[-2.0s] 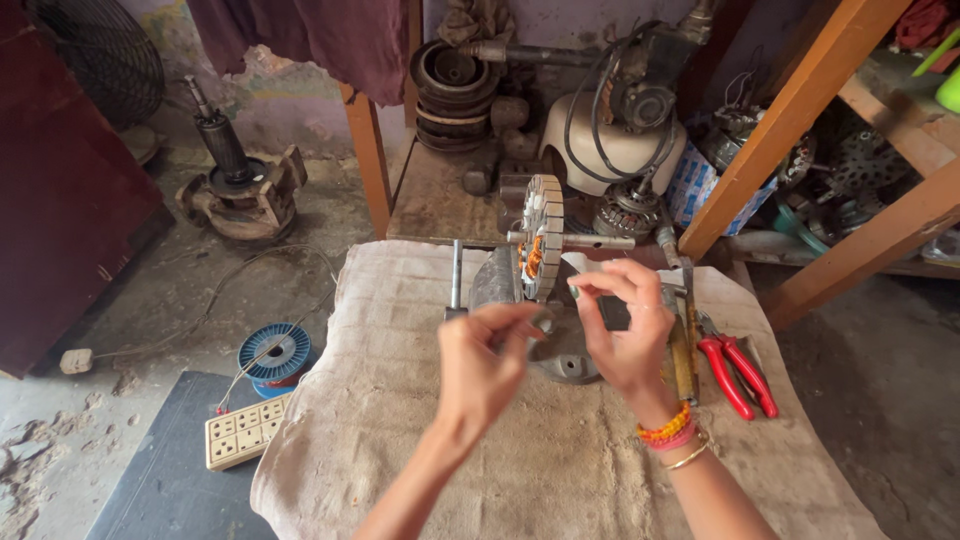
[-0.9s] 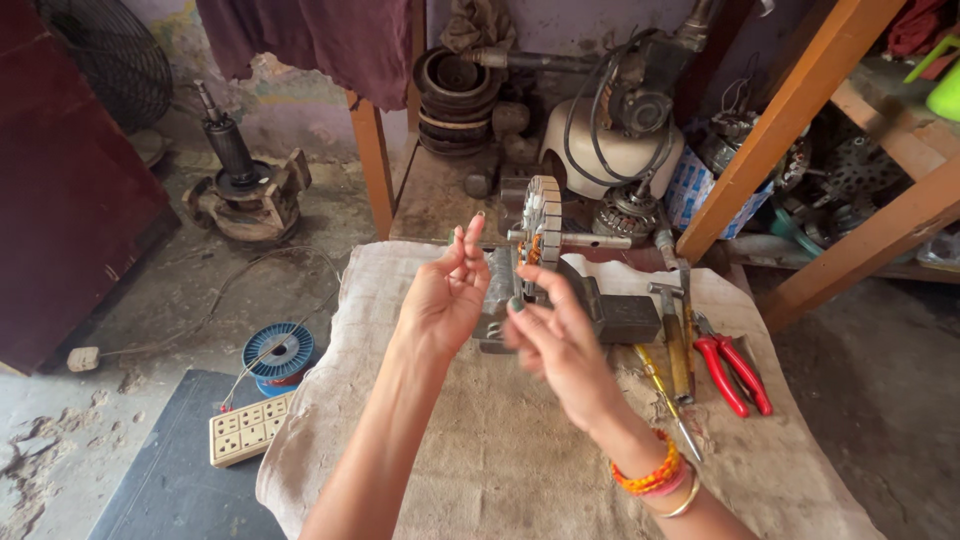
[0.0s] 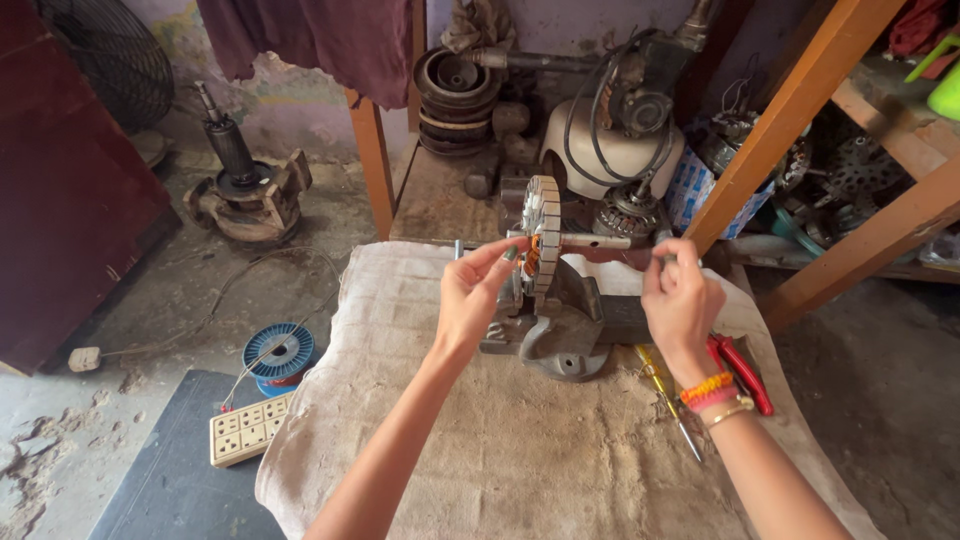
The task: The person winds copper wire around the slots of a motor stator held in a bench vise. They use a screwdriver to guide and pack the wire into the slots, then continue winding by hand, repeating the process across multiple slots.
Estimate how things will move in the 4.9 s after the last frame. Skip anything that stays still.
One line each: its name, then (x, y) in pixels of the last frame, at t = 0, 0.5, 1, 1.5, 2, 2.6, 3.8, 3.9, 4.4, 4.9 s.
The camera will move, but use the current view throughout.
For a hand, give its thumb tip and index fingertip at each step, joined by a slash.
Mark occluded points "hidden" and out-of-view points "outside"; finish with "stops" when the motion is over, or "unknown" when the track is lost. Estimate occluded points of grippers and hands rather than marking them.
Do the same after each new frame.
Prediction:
thin copper wire: (531, 245) (591, 327) (552, 280) (526, 247) (532, 253) (535, 238) (577, 295) (575, 297) (536, 256) (521, 245)
left hand: (510, 261)/(522, 238) (557, 337)/(591, 305) (523, 293)/(550, 275) (468, 241)/(483, 250) (520, 253)/(523, 231) (515, 246)/(520, 224) (559, 320)/(575, 300) (554, 309)/(569, 293) (487, 246)/(494, 262) (468, 240)/(482, 249)
right hand: (652, 260)/(661, 255) (603, 366)/(599, 350) (595, 275)/(565, 268) (593, 271)/(593, 222) (544, 269)/(558, 243) (584, 217)/(598, 215) (609, 312)/(595, 236) (596, 311)/(561, 236) (595, 289)/(583, 222) (604, 273)/(601, 214)

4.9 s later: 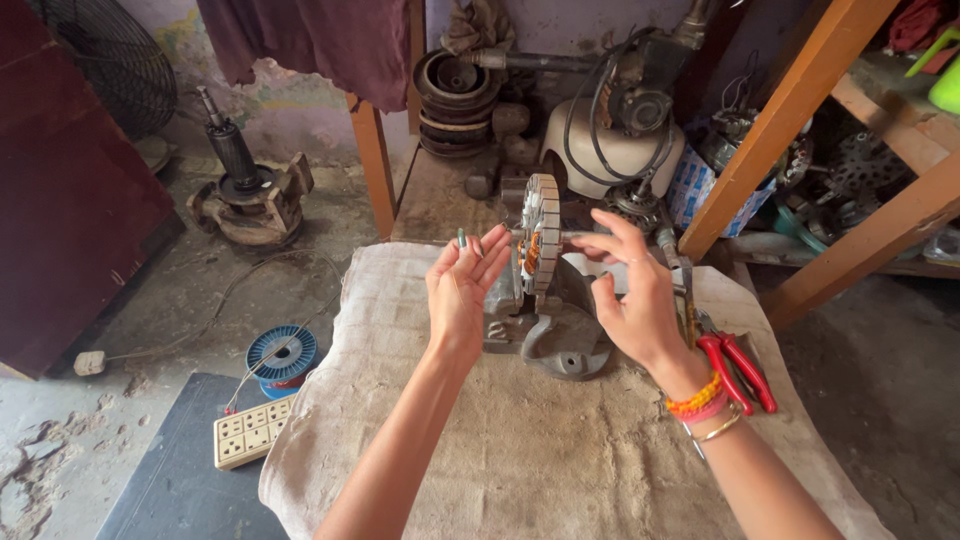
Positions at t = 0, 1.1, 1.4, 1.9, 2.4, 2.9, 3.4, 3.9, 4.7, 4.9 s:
thin copper wire: (522, 245) (538, 233) (571, 248) (571, 256) (571, 256) (579, 268) (565, 276) (545, 260) (530, 253) (538, 236)
left hand: (469, 240)/(484, 249) (517, 241)/(520, 223) (490, 288)/(493, 264) unknown
right hand: (605, 272)/(601, 213) (598, 218)/(605, 206) (617, 249)/(616, 224) (609, 266)/(613, 224) (607, 269)/(613, 224) (605, 281)/(614, 230) (579, 314)/(599, 210) (573, 291)/(570, 211) (542, 273)/(557, 217) (570, 233)/(579, 200)

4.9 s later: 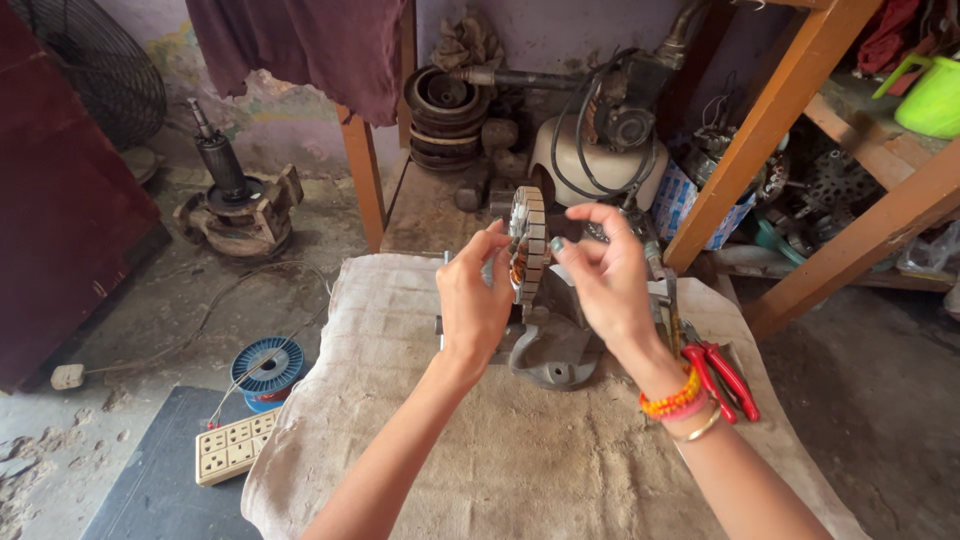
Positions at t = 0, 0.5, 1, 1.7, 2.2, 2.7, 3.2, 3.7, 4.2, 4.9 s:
thin copper wire: (525, 247) (518, 256) (577, 306) (564, 315) (517, 263) (516, 259) (525, 240) (525, 246) (565, 302) (532, 266)
left hand: (505, 250)/(505, 234) (492, 256)/(496, 232) (565, 322)/(569, 294) (554, 329)/(560, 319) (473, 260)/(479, 256) (485, 261)/(485, 259) (506, 241)/(509, 227) (503, 260)/(510, 234) (535, 327)/(558, 290) (499, 266)/(506, 271)
right hand: (557, 245)/(565, 212) (601, 259)/(607, 230) (598, 330)/(616, 284) (589, 319)/(559, 248) (562, 272)/(559, 216) (549, 263)/(559, 207) (569, 226)/(581, 199) (594, 247)/(597, 219) (567, 336)/(571, 278) (580, 282)/(564, 227)

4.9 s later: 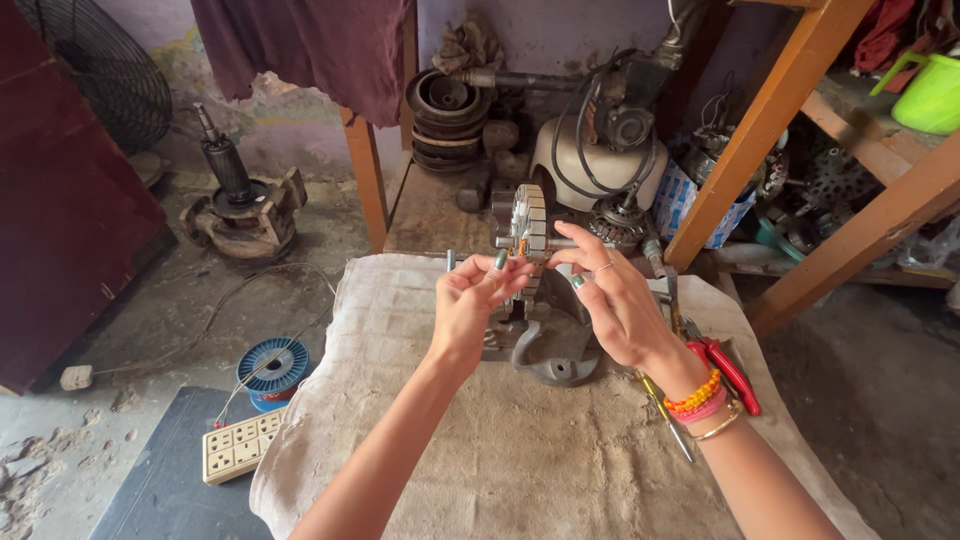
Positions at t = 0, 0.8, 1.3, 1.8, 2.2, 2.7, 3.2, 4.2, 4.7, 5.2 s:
thin copper wire: (534, 264) (531, 263) (534, 239) (523, 254) (566, 299) (533, 289) (518, 258) (531, 243) (571, 306) (548, 282)
left hand: (502, 265)/(509, 270) (522, 246)/(521, 236) (515, 243)/(509, 223) (502, 257)/(500, 222) (550, 319)/(558, 289) (520, 285)/(531, 282) (477, 261)/(491, 264) (513, 256)/(513, 229) (540, 317)/(552, 288) (529, 297)/(540, 283)
right hand: (581, 279)/(565, 225) (539, 272)/(555, 216) (592, 234)/(602, 198) (605, 257)/(612, 226) (573, 329)/(576, 283) (570, 305)/(549, 242) (579, 282)/(570, 224) (601, 234)/(610, 208) (590, 320)/(599, 282) (572, 285)/(562, 227)

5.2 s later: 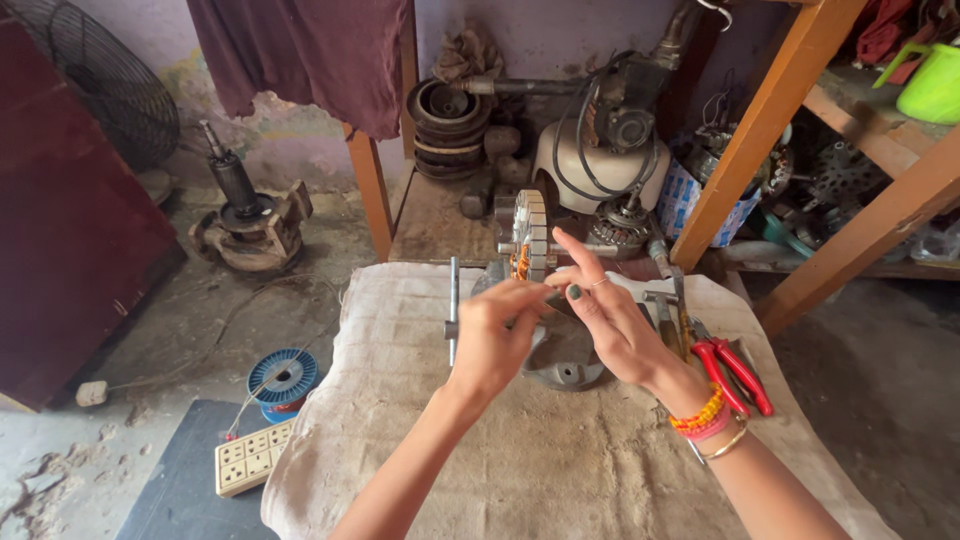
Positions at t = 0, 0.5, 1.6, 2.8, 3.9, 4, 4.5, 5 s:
thin copper wire: (552, 287) (522, 264) (530, 242) (546, 297) (518, 270) (524, 255) (528, 253) (569, 308)
left hand: (534, 302)/(545, 288) (476, 267)/(488, 259) (517, 253)/(513, 228) (538, 299)/(543, 288) (490, 243)/(497, 233) (495, 243)/(504, 232) (516, 264)/(517, 245) (546, 318)/(559, 280)
right hand: (577, 289)/(564, 231) (579, 271)/(585, 221) (580, 237)/(592, 204) (584, 323)/(563, 242) (525, 288)/(536, 249) (548, 252)/(563, 226) (614, 257)/(618, 240) (576, 332)/(579, 302)

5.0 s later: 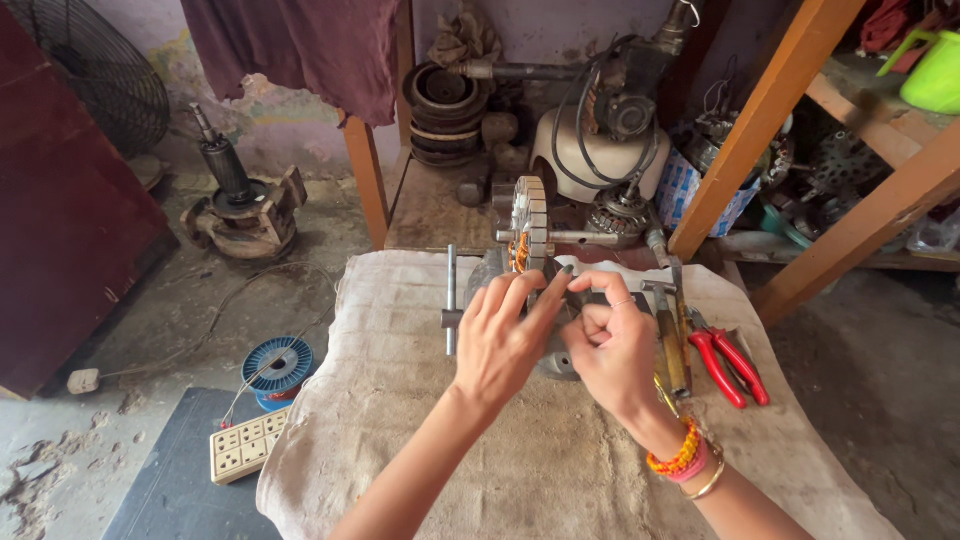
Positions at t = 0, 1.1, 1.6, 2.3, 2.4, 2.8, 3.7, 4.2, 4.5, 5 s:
thin copper wire: (567, 297) (552, 276) (542, 276) (515, 253) (520, 254) (538, 232) (555, 265) (520, 244) stops
left hand: (544, 307)/(557, 269) (539, 275)/(551, 271) (531, 276)/(545, 274) (475, 248)/(486, 240) (487, 243)/(489, 231) (518, 240)/(512, 218) (472, 316)/(465, 283) (475, 336)/(456, 294) stops
right hand: (574, 321)/(577, 292) (584, 304)/(575, 229) (587, 308)/(566, 229) (582, 274)/(589, 220) (555, 279)/(567, 231) (565, 230)/(583, 216) (588, 283)/(597, 261) (616, 257)/(631, 229) (578, 203)/(576, 203) (633, 278)/(641, 238)

